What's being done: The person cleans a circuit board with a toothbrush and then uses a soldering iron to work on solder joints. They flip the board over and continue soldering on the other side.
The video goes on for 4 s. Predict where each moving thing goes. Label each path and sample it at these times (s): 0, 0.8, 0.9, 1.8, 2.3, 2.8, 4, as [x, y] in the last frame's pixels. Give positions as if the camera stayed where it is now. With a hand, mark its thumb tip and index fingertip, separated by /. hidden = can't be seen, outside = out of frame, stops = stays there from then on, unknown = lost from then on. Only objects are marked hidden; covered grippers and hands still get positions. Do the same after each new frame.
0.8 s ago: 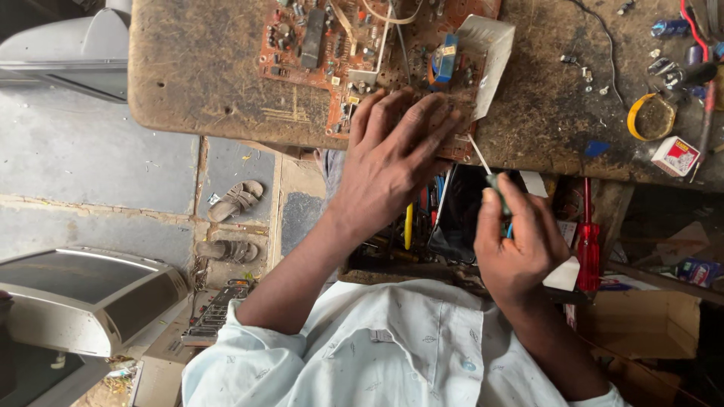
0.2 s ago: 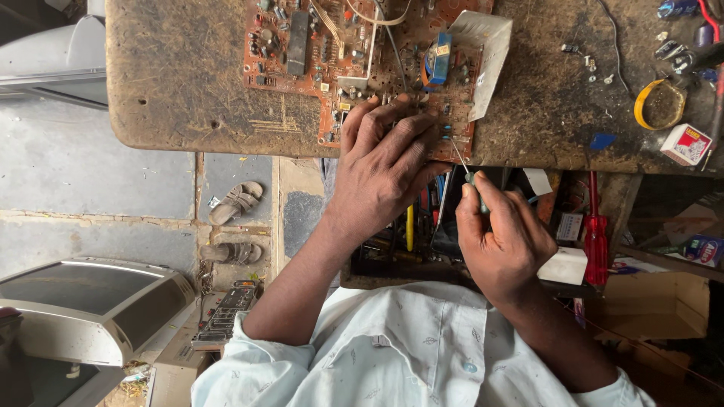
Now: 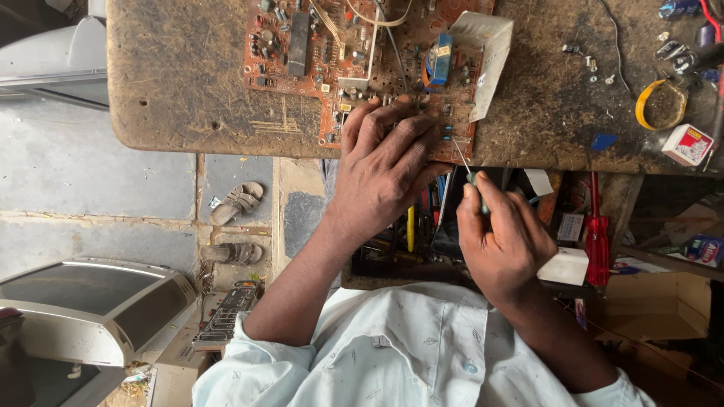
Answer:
small green-handled screwdriver: [471, 179] [461, 173] [460, 174] [467, 169] [458, 169] [466, 167] [464, 165]
right hand: [470, 184]/[483, 171] [459, 184]/[469, 173] [457, 184]/[468, 172] [463, 180]/[471, 174] [455, 184]/[465, 176] [465, 174]/[473, 169] [459, 174]/[470, 165]

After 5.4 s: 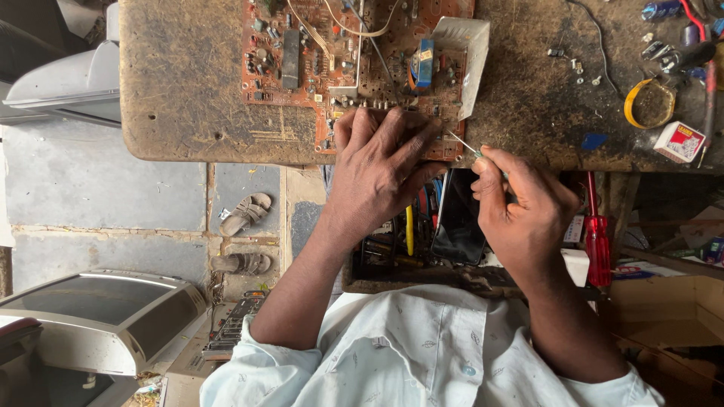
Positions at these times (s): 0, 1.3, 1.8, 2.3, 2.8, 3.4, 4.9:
small green-handled screwdriver: [480, 155] [478, 150] [475, 149] [463, 149] [464, 155] [465, 153] [484, 158]
left hand: [441, 173]/[438, 124] [441, 173]/[432, 127] [440, 172]/[428, 128] [430, 157]/[431, 124] [423, 123]/[455, 120] [433, 130]/[452, 114] [422, 139]/[449, 112]
right hand: [482, 161]/[488, 147] [487, 158]/[488, 142] [484, 158]/[483, 144] [480, 162]/[468, 152] [476, 168]/[470, 157] [475, 172]/[474, 157] [496, 171]/[499, 158]

